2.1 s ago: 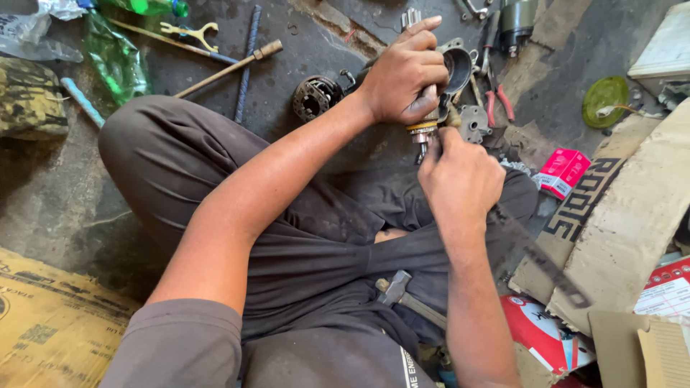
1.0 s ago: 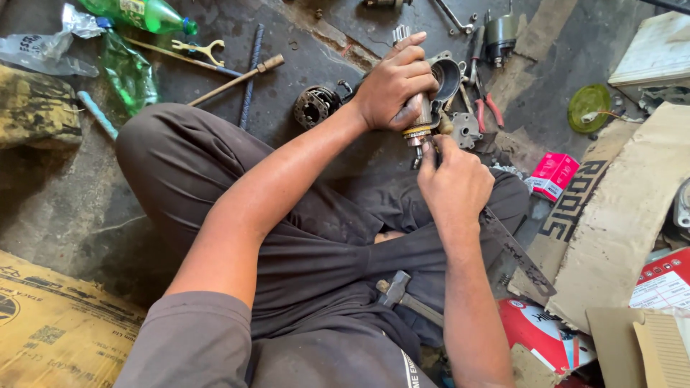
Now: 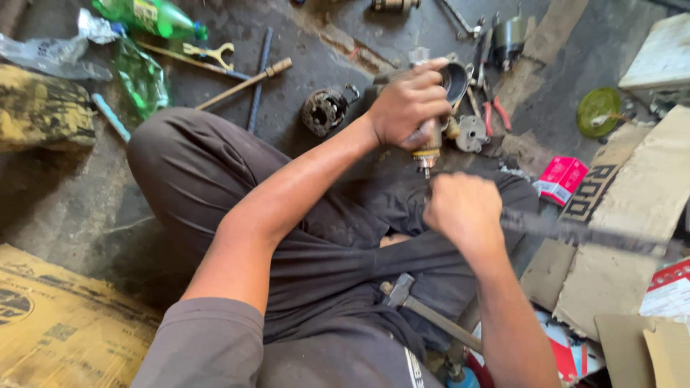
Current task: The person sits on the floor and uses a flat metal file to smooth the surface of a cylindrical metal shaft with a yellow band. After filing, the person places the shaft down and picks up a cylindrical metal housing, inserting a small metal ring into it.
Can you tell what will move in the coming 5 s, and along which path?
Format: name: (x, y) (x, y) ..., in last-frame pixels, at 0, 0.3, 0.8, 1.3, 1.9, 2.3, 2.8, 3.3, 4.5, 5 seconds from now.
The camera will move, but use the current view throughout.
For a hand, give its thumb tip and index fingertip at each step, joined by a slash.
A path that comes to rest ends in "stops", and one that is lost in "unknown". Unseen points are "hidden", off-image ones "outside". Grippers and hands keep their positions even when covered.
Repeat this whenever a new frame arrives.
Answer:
cylindrical metal shaft with yellow band: (424, 116) (415, 97) stops
long flat metal file blade: (544, 226) (516, 240) (498, 224) (527, 231) (497, 233) (491, 223) (495, 223) (527, 293) (499, 231) (486, 236)
left hand: (435, 126)/(443, 110) (426, 106)/(431, 93) (425, 108)/(433, 93) (429, 110)/(435, 97) (424, 104)/(433, 89) (425, 105)/(434, 89) (428, 105)/(435, 90) (426, 102)/(435, 87) (434, 111)/(428, 104) (431, 113)/(430, 100)
right hand: (438, 196)/(446, 196) (461, 164)/(468, 158) (437, 149)/(446, 146) (436, 157)/(444, 160) (445, 158)/(453, 154) (440, 150)/(447, 147) (438, 149)/(446, 145) (457, 213)/(464, 214) (433, 156)/(440, 153) (439, 165)/(448, 158)

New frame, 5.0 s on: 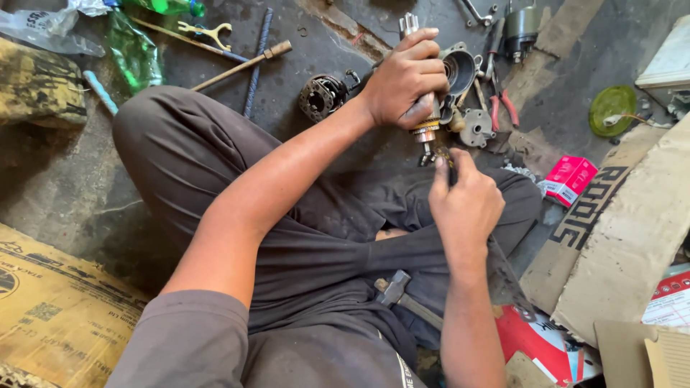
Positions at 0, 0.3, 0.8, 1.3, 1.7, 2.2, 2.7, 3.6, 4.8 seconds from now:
long flat metal file blade: (485, 234) (483, 224) (502, 232) (532, 233) (501, 278) (432, 231) (452, 228) (471, 219) (492, 223)
left hand: (434, 104)/(435, 90) (438, 106)/(436, 92) (433, 102)/(437, 93) (440, 116)/(442, 102) (442, 99)/(442, 88) (440, 101)/(442, 93) (435, 104)/(442, 93) (438, 101)/(441, 90) (438, 99)/(441, 87)
right hand: (440, 158)/(451, 152) (438, 146)/(449, 139) (433, 149)/(442, 154) (443, 160)/(448, 163) (459, 213)/(470, 198) (438, 169)/(461, 149) (442, 156)/(452, 138) (450, 157)/(451, 138) (450, 156)/(464, 131)

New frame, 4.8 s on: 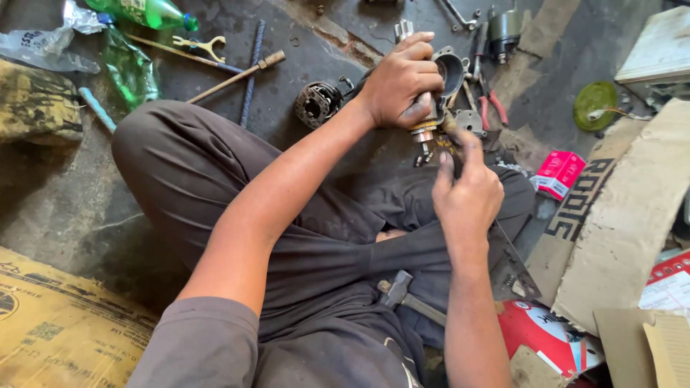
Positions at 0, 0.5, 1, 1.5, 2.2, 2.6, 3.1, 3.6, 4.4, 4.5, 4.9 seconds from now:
long flat metal file blade: (489, 219) (496, 214) (513, 216) (516, 244) (498, 211) (488, 226) (479, 223) (484, 212) (501, 220) (492, 220) (454, 212)
left hand: (430, 102)/(432, 90) (432, 106)/(431, 92) (431, 104)/(429, 94) (426, 103)/(428, 90) (428, 106)/(431, 93) (430, 105)/(429, 94) (429, 108)/(431, 94) (432, 108)/(435, 90) (432, 110)/(430, 96) (430, 115)/(429, 98) (422, 115)/(422, 98)
right hand: (444, 156)/(457, 131) (437, 150)/(440, 133) (434, 155)/(437, 143) (461, 172)/(472, 158) (438, 146)/(442, 134) (435, 154)/(436, 152) (431, 160)/(438, 142) (452, 150)/(466, 130) (435, 152)/(436, 145) (431, 155)/(435, 143) (422, 151)/(429, 136)

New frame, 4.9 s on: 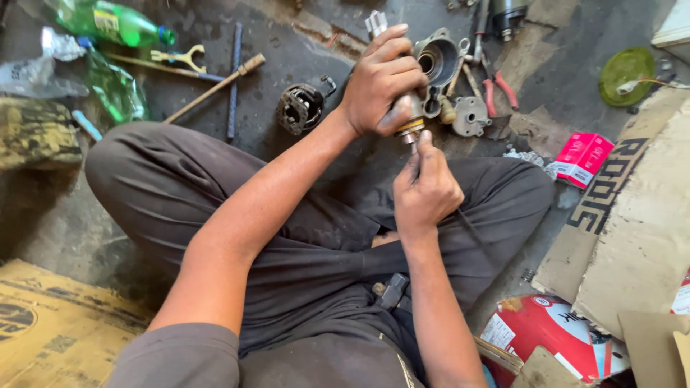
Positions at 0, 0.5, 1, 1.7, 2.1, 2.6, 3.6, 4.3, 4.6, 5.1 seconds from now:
long flat metal file blade: (456, 210) (495, 208) (511, 200) (478, 214) (458, 208) (451, 211) (500, 230) (488, 222) (506, 227) (514, 222)
left hand: (414, 109)/(417, 89) (411, 101)/(422, 84) (415, 104)/(415, 90) (417, 98)/(418, 86) (413, 94)/(417, 79) (412, 93)/(416, 80) (429, 83)/(432, 70) (424, 100)/(422, 86) (428, 101)/(420, 87) (436, 109)/(424, 93)
right hand: (418, 146)/(425, 131) (427, 138)/(434, 127) (419, 142)/(424, 136) (423, 148)/(430, 136) (419, 145)/(429, 130) (415, 143)/(426, 125) (452, 153)/(462, 142) (429, 144)/(435, 137) (428, 153)/(434, 154) (433, 151)/(439, 152)

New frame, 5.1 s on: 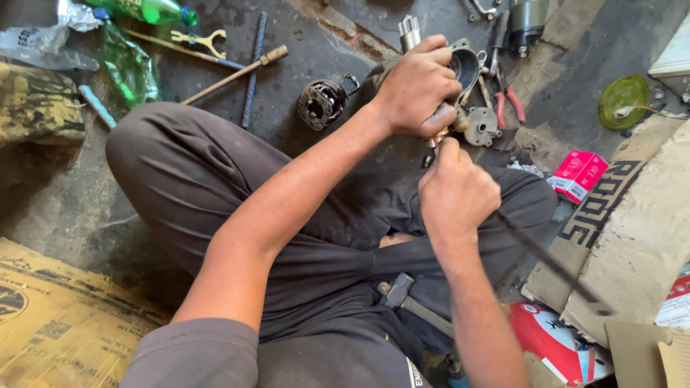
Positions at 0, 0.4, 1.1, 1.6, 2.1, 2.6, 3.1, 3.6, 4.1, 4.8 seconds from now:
long flat metal file blade: (515, 232) (512, 224) (502, 224) (507, 229) (515, 235) (488, 222) (487, 214) (511, 219) (515, 225) (543, 249)
right hand: (442, 157)/(447, 159) (446, 150)/(453, 145) (451, 153)/(456, 145) (451, 151)/(457, 146) (441, 156)/(450, 150) (444, 147)/(455, 140) (450, 144)/(462, 134) (457, 147)/(465, 139) (454, 143)/(462, 139) (493, 162)/(506, 156)

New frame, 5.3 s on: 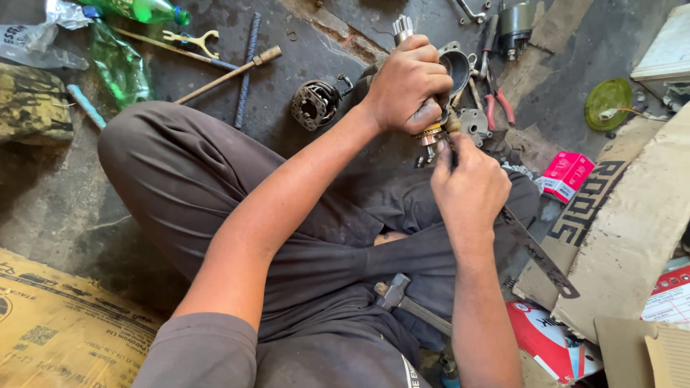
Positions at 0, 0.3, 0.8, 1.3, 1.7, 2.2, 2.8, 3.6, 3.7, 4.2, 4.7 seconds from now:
long flat metal file blade: (508, 216) (510, 217) (496, 293) (502, 220) (505, 215) (524, 229) (512, 219) (503, 220) (514, 218) (505, 228) (543, 212)
left hand: (434, 113)/(433, 93) (437, 113)/(435, 93) (434, 112)/(427, 88) (434, 118)/(432, 88) (441, 118)/(432, 89) (435, 103)/(433, 86) (435, 119)/(438, 87) (441, 125)/(443, 93) (439, 128)/(442, 93) (440, 127)/(443, 93) (443, 123)/(443, 93)
right hand: (444, 144)/(454, 140) (441, 145)/(450, 139) (441, 223)/(447, 220) (448, 147)/(458, 137) (441, 142)/(450, 131) (424, 188)/(429, 192) (443, 143)/(453, 135) (438, 147)/(448, 136) (443, 147)/(453, 138) (446, 148)/(453, 140) (438, 203)/(444, 203)

